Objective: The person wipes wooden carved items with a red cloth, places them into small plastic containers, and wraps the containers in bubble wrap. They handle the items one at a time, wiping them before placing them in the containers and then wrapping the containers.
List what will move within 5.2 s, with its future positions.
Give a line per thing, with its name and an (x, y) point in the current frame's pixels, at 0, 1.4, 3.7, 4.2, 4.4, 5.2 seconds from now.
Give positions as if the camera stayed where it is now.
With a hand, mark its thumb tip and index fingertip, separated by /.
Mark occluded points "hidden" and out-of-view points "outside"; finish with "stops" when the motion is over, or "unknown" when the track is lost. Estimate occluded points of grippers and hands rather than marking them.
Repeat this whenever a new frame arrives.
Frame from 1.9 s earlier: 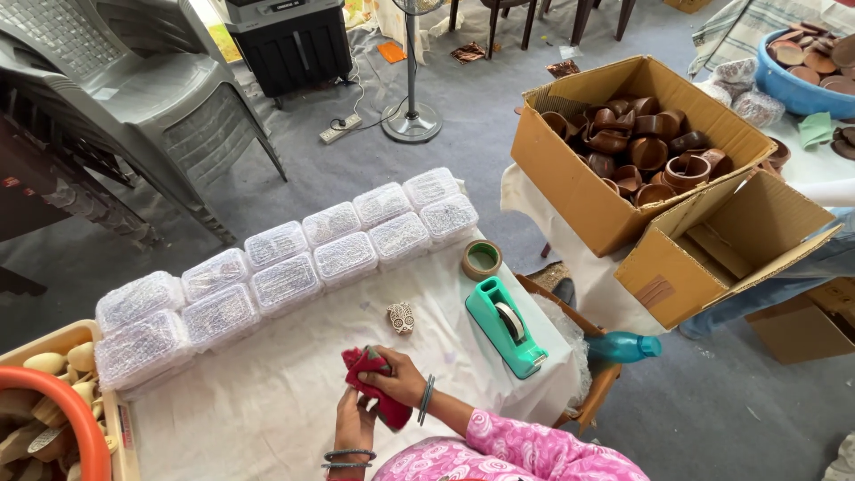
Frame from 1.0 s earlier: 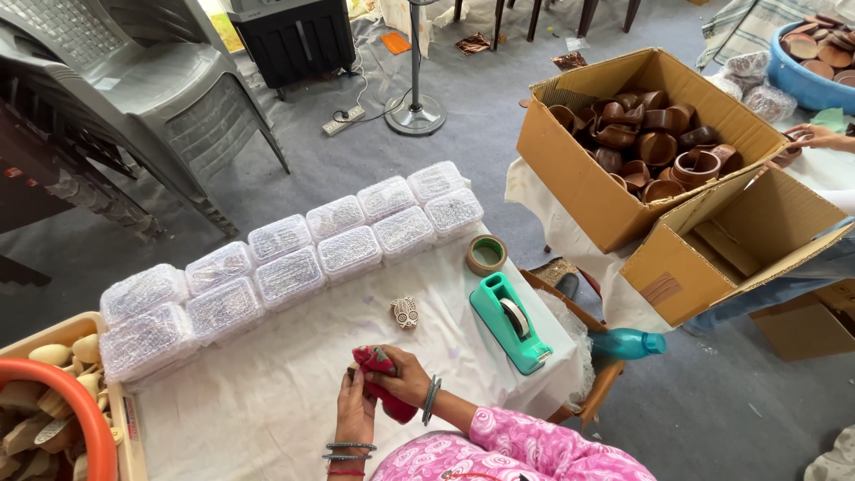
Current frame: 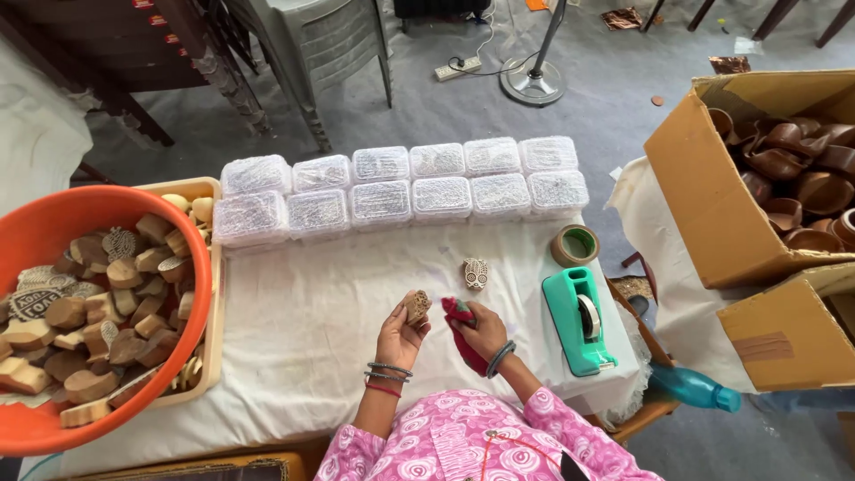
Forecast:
red patterned cloth: (465, 337) (472, 339) (454, 321) (507, 324) (500, 312) (417, 318)
small brown carved wooden block: (417, 306) (498, 281) (493, 274) stops
left hand: (404, 307)/(412, 290) (372, 366)/(379, 360) unknown
right hand: (452, 321)/(459, 309) (492, 295)/(502, 262) (463, 337)/(459, 318) (507, 325)/(509, 310) (500, 316)/(501, 299) (428, 326)/(420, 313)

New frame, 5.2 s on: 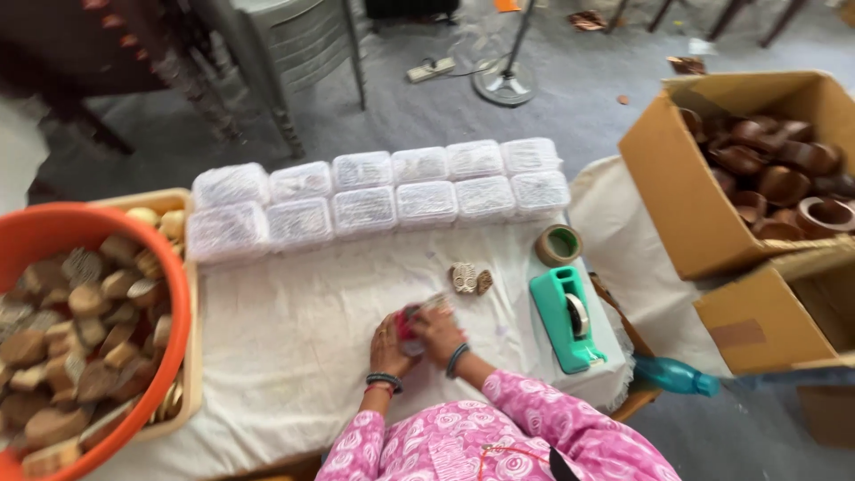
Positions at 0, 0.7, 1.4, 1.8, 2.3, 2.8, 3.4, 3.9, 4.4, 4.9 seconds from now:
red patterned cloth: (410, 327) (469, 319) (447, 352) (447, 352) (442, 321) (419, 313) (412, 305) (413, 317) (405, 329) (405, 358)
clear hinged plastic container: (430, 315) (417, 308) (433, 309) (427, 310) (374, 310) (380, 302) (389, 296) (389, 299) (391, 290) (376, 287)
left hand: (417, 349)/(396, 310) (412, 325)/(392, 307) (429, 333)/(412, 312) (406, 316)/(407, 305) (360, 317)/(365, 306) (373, 318)/(369, 306) (371, 306)/(386, 291) (374, 307)/(386, 294) (382, 294)/(388, 293) (369, 297)/(371, 288)
right hand: (422, 335)/(413, 323) (464, 313)/(468, 301) (435, 315)/(439, 287) (436, 323)/(437, 292) (434, 330)/(439, 306) (441, 314)/(434, 294) (413, 309)/(414, 293) (419, 317)/(414, 296) (404, 334)/(403, 324) (417, 344)/(402, 336)

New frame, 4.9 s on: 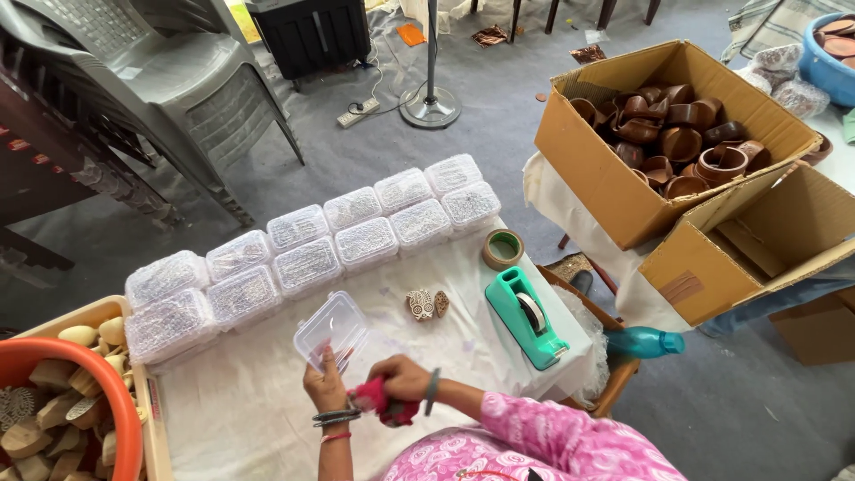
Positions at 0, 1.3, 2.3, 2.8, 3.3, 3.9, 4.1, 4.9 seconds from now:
red patterned cloth: (379, 400) (368, 334) (370, 329) (371, 374) (435, 339) (426, 335) (384, 345) (367, 355)
clear hinged plastic container: (335, 337) (390, 368) (376, 356) (368, 352) (361, 355) (345, 349) (352, 341) (346, 327)
left hand: (329, 348)/(331, 339) (385, 363)/(377, 354) (341, 346)/(358, 335) (338, 351)/(352, 333) (303, 355)/(319, 335) (322, 358)/(331, 341) (336, 353)/(345, 337) (335, 340)/(348, 330)
right hand: (388, 383)/(371, 379) (382, 341)/(366, 328) (386, 332)/(369, 319) (377, 377)/(370, 365) (424, 331)/(421, 320) (418, 321)/(418, 312) (390, 347)/(383, 333) (376, 363)/(359, 349)

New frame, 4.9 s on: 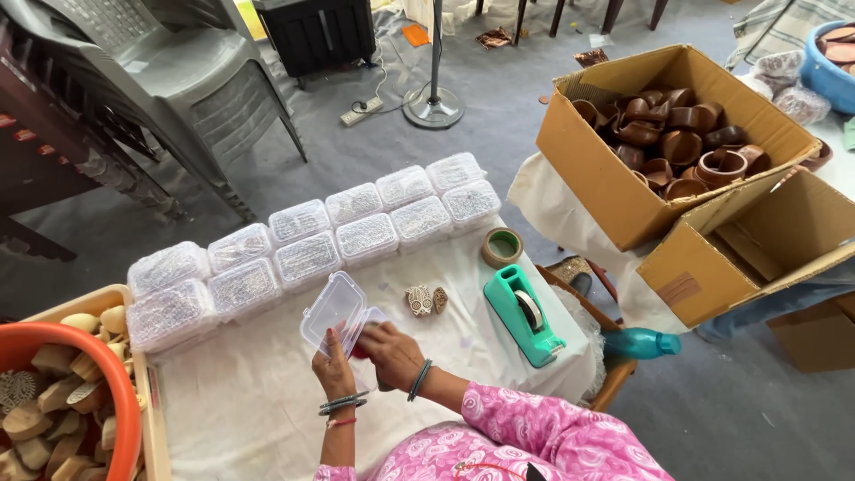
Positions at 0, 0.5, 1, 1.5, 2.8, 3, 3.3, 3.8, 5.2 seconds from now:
red patterned cloth: (363, 347) (381, 386) (377, 402) (389, 389) (418, 347) (417, 347) (404, 340) (388, 355) (380, 332)
clear hinged plastic container: (343, 319) (342, 323) (338, 324) (353, 321) (361, 343) (351, 342) (352, 339) (350, 341) (353, 333)
left hand: (331, 332)/(345, 322) (329, 335)/(339, 321) (325, 334)/(332, 319) (338, 326)/(343, 315) (329, 341)/(344, 335) (321, 344)/(333, 338) (329, 351)/(335, 343) (329, 352)/(331, 345) (358, 349)/(359, 334)
right hand: (372, 356)/(355, 341) (366, 365)/(366, 361) (366, 386)/(350, 378) (379, 370)/(369, 368) (411, 313)/(397, 316) (416, 316)/(401, 311) (411, 316)/(400, 304) (401, 354)/(384, 335) (392, 332)/(374, 319)

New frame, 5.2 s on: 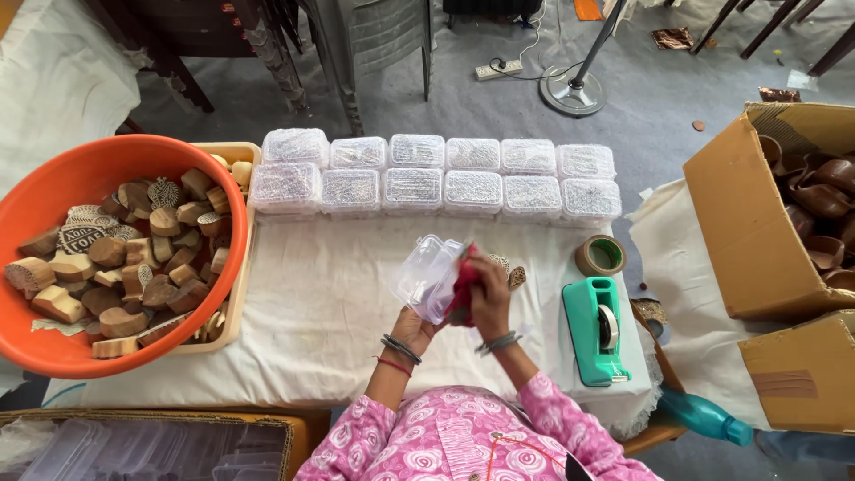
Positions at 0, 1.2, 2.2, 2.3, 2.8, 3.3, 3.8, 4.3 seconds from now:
red patterned cloth: (464, 287) (492, 297) (517, 287) (508, 287) (454, 312) (469, 293) (477, 297) (461, 316)
clear hinged plastic container: (430, 278) (440, 291) (437, 302) (439, 303) (458, 283) (458, 313) (453, 306) (431, 283)
left hand: (430, 294)/(434, 281) (420, 283)/(425, 280) (425, 300)/(411, 279) (424, 293)/(416, 282) (441, 292)/(449, 291) (450, 311)/(450, 304) (443, 306)/(442, 300) (419, 280)/(423, 275)
right hand: (474, 292)/(464, 273) (501, 280)/(494, 270) (516, 270)/(502, 257) (512, 268)/(506, 256) (458, 293)/(458, 280) (463, 280)/(459, 268) (475, 280)/(471, 272) (452, 304)/(446, 292)

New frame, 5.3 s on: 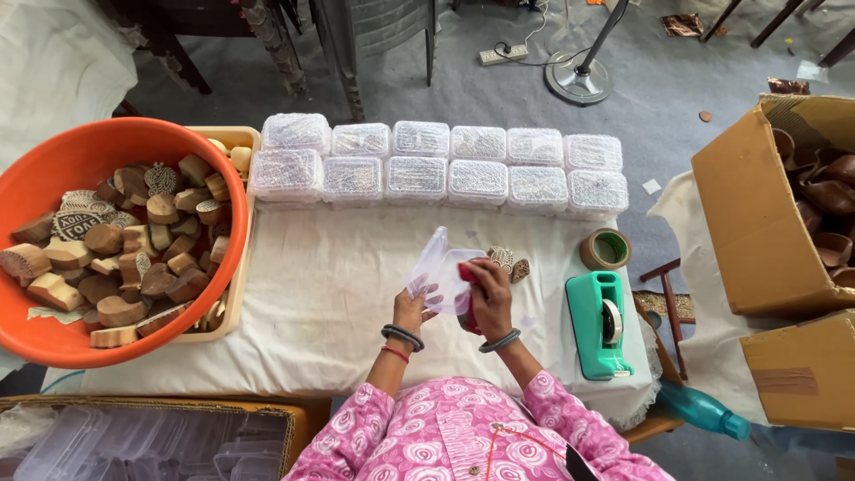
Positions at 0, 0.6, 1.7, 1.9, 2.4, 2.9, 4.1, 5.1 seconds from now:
red patterned cloth: (468, 297) (522, 305) (522, 305) (522, 305) (522, 319) (520, 312) stops
owl-shaped carved wooden block: (501, 258) (501, 258) (501, 258) (501, 258) (501, 258) (499, 261) (434, 278) (435, 281)
small brown carved wooden block: (520, 269) (520, 269) (520, 269) (520, 269) (520, 269) (520, 269) (520, 269) (491, 269)
left hand: (424, 291)/(424, 276) (421, 276)/(423, 258) (431, 308)/(427, 294) (431, 308)/(427, 294) (431, 306)/(427, 292) (431, 307)/(426, 291) (429, 316)/(424, 276) (428, 317)/(427, 281)
right hand: (475, 283)/(468, 266) (478, 286)/(485, 278) (463, 268)/(468, 252) (465, 274)/(471, 255) (526, 307)/(526, 289) (499, 281)/(501, 239) (433, 292)/(448, 283) (486, 275)/(499, 265)

